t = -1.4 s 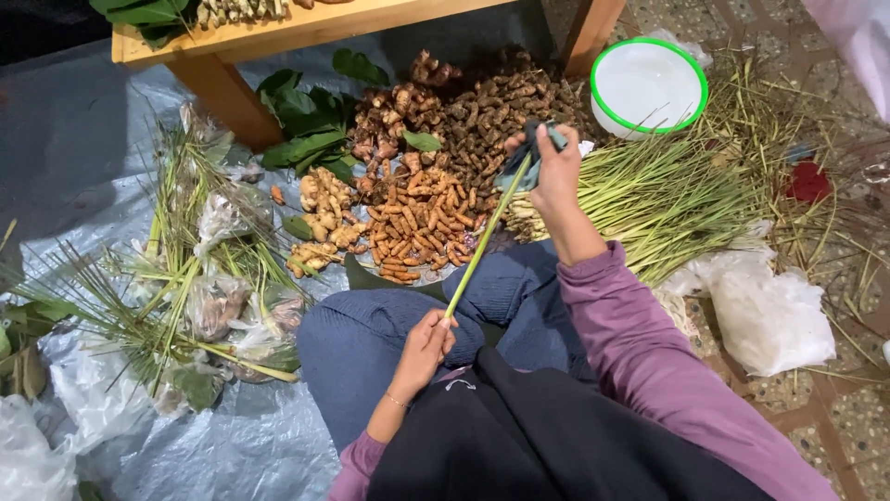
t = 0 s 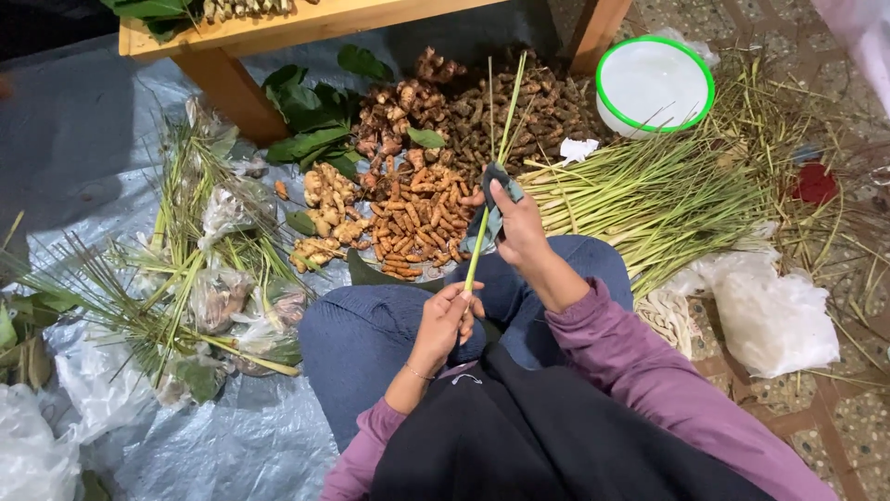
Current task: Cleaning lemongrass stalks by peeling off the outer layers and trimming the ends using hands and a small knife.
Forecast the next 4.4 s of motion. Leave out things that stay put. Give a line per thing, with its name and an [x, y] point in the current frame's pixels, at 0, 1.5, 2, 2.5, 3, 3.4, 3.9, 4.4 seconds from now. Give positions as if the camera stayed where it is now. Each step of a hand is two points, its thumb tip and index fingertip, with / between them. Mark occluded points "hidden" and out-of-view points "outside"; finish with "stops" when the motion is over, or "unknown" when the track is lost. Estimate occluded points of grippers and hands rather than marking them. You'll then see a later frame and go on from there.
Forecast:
grey-blue cloth: [492, 202] [504, 206] [492, 229] [488, 247] [490, 241] [475, 268] [474, 266] [467, 298]
lemongrass stalk: [492, 188] [506, 179] [497, 182] [490, 173] [479, 168] [439, 182] [433, 194] [414, 191]
left hand: [465, 293]/[478, 286] [468, 306]/[485, 305] [473, 298]/[483, 292] [470, 298]/[476, 292] [447, 252]/[446, 232] [452, 212]/[468, 214] [449, 227]/[463, 230] [426, 217]/[444, 219]
right hand: [494, 178]/[483, 180] [511, 179]/[491, 165] [498, 206]/[479, 203] [486, 234]/[465, 248] [475, 227]/[469, 225] [460, 259]/[457, 263] [458, 246]/[457, 251] [447, 285]/[447, 284]

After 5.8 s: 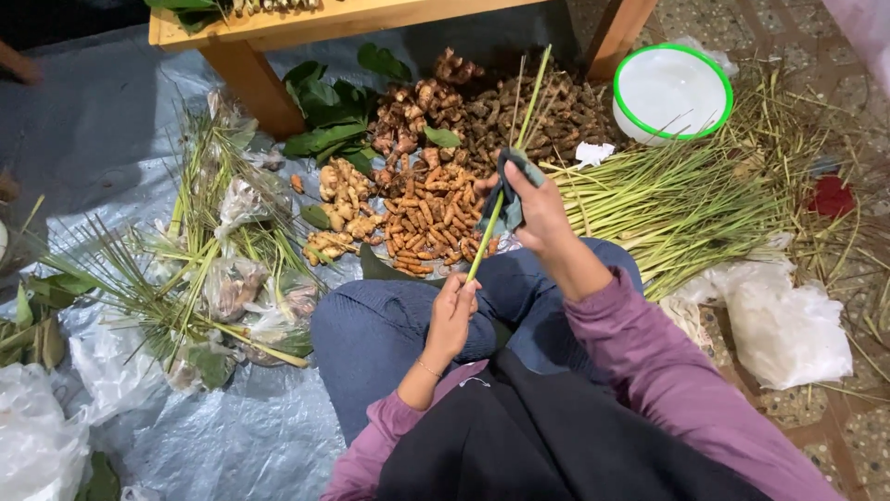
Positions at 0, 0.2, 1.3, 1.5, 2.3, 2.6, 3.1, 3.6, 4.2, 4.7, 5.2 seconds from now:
grey-blue cloth: [509, 191] [519, 168] [472, 262] [462, 263] [471, 241] [486, 220] [496, 192] [566, 135] [466, 279] [482, 247] [508, 220]
lemongrass stalk: [506, 181] [513, 176] [466, 183] [473, 192] [474, 194] [483, 203] [481, 223] [501, 228] [475, 189] [489, 185] [515, 193]
left hand: [470, 282]/[480, 289] [468, 288]/[479, 295] [457, 271]/[458, 267] [454, 281]/[459, 274] [458, 287]/[459, 284] [461, 292]/[462, 292] [449, 316]/[452, 314] [448, 324]/[452, 319] [450, 286]/[464, 284] [460, 290]/[476, 298] [467, 300]/[487, 312]
right hand: [509, 162]/[502, 160] [527, 141]/[517, 133] [474, 234]/[460, 240] [448, 257]/[450, 241] [461, 218]/[450, 223] [479, 198]/[469, 202] [486, 168]/[477, 165] [584, 104]/[575, 92] [441, 257]/[440, 269] [461, 213]/[454, 231] [540, 187]/[500, 170]

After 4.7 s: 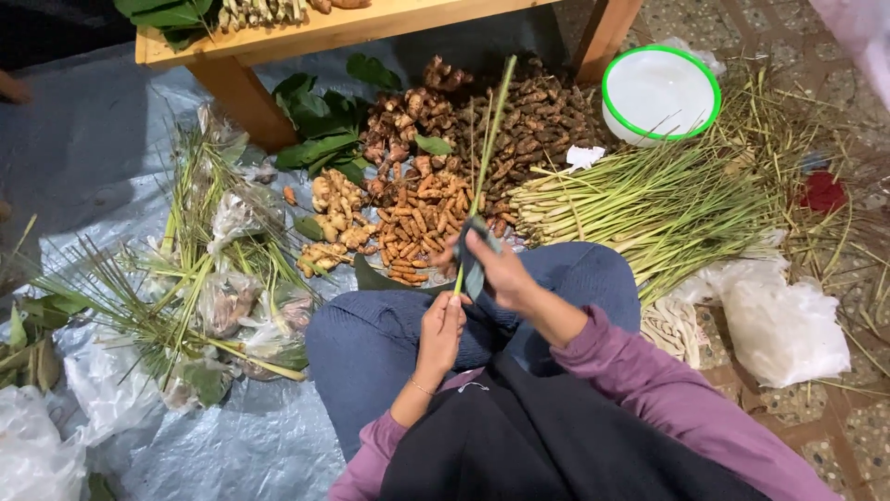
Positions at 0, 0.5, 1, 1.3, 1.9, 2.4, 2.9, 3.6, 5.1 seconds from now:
grey-blue cloth: [473, 255] [498, 226] [470, 258] [457, 279] [493, 213] [529, 170] [584, 133] [473, 263] [484, 261]
lemongrass stalk: [478, 192] [505, 199] [469, 179] [471, 181] [496, 206] [509, 219] [521, 226] [482, 193] [496, 199]
left hand: [453, 297]/[470, 304] [461, 307]/[481, 319] [452, 294]/[473, 308] [451, 290]/[468, 305] [459, 308]/[475, 328] [456, 318]/[470, 339] [462, 326]/[468, 342] [460, 294]/[476, 312] [466, 300]/[481, 319]
right hand: [451, 221]/[445, 239] [528, 193]/[488, 177] [518, 234]/[455, 243] [450, 274]/[446, 257] [501, 184]/[492, 164] [547, 137]/[539, 117] [618, 102]/[607, 83] [462, 249]/[458, 228] [472, 233]/[466, 236]

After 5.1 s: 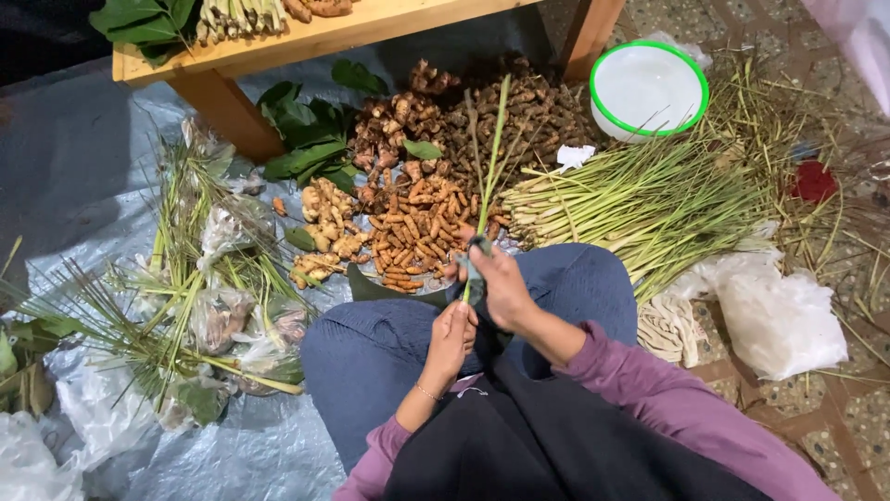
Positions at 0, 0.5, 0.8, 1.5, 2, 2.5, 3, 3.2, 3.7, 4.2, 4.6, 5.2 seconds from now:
grey-blue cloth: [476, 266] [476, 267] [478, 257] [482, 250] [469, 271] [460, 297] [458, 304] [455, 305] [469, 287] [472, 271] [483, 256] [500, 243]
lemongrass stalk: [487, 202] [489, 201] [490, 202] [497, 192] [464, 192] [412, 186] [370, 204] [368, 203] [369, 209] [490, 208] [494, 226] [480, 260]
left hand: [461, 304]/[476, 323] [465, 306]/[479, 324] [463, 305]/[477, 323] [468, 304]/[485, 311] [456, 297]/[470, 313] [431, 274]/[437, 259] [434, 276]/[437, 270] [432, 283]/[436, 278] [409, 283]/[416, 277] [456, 304]/[463, 300] [443, 315]/[452, 310] [418, 340]/[426, 338]
right hand: [463, 238]/[457, 241] [473, 238]/[463, 241] [474, 225]/[464, 228] [483, 220]/[472, 205] [462, 256]/[453, 257] [460, 264]/[453, 260] [448, 297]/[441, 282] [445, 302]/[437, 284] [475, 260]/[458, 253] [464, 248]/[465, 221] [485, 221]/[479, 207] [513, 207]/[505, 193]

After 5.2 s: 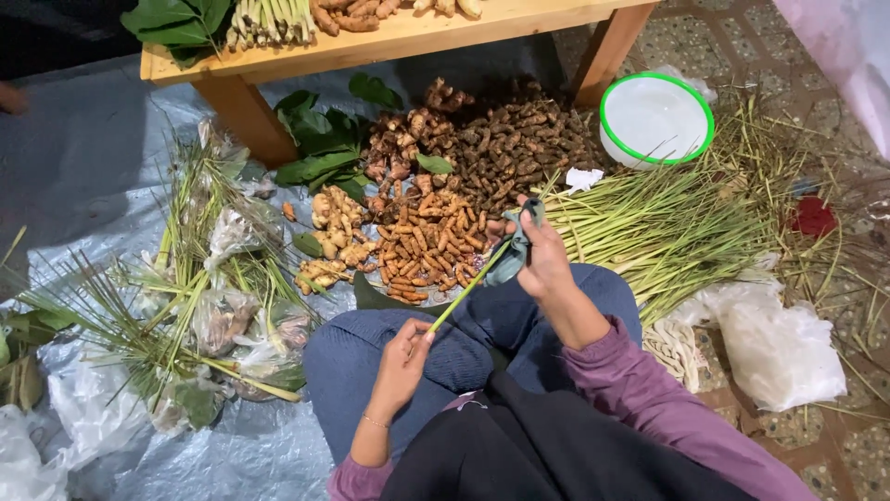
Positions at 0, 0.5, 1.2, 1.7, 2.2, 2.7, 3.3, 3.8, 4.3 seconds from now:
grey-blue cloth: [515, 245] [546, 231] [568, 209] [509, 226] [389, 89] [400, 53] [476, 189] [565, 219] hidden
lemongrass stalk: [494, 260] [497, 270] [501, 262] [422, 158] [344, 7] outside hidden hidden hidden
left hand: [429, 336]/[436, 334] [427, 341]/[432, 341] [428, 330]/[434, 328] [404, 264]/[407, 240] [364, 85]/[348, 47] [324, 30]/[310, 2] [421, 166]/[421, 154] [473, 238]/[473, 224] [482, 259]/[482, 240]
right hand: [530, 210]/[521, 197] [565, 198]/[558, 181] [598, 164]/[587, 152] [517, 195]/[517, 178] [382, 84]/[371, 54] [394, 57]/[383, 31] [477, 193]/[463, 173] [566, 228]/[561, 215] [575, 226]/[572, 228]

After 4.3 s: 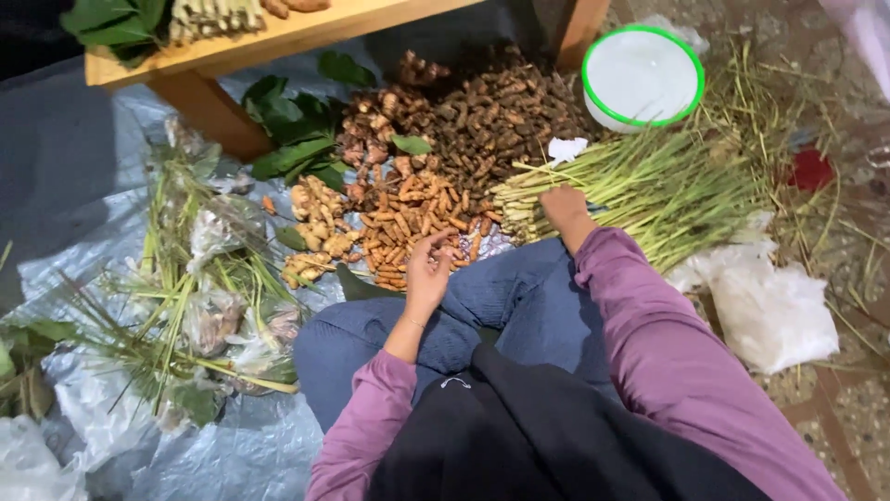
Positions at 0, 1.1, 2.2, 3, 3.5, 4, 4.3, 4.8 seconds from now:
grey-blue cloth: hidden [447, 307] [448, 237] [445, 233] [412, 280] [431, 239] [418, 267] [428, 242]
lemongrass stalk: [598, 188] [471, 248] [456, 214] [453, 185] [396, 193] [436, 199] [421, 189] [431, 196]
left hand: [452, 254]/[449, 234] [436, 283]/[449, 283] [446, 320]/[454, 309] [443, 308]/[438, 301] [412, 290]/[416, 287] [438, 305]/[443, 299] [425, 293]/[429, 290] [435, 300]/[441, 298]
right hand: [553, 204]/[550, 205] [475, 302]/[431, 311] [443, 208]/[433, 198] [450, 203]/[423, 208] [424, 279]/[409, 258] [438, 218]/[422, 209] [418, 255]/[406, 248] [439, 224]/[424, 234]

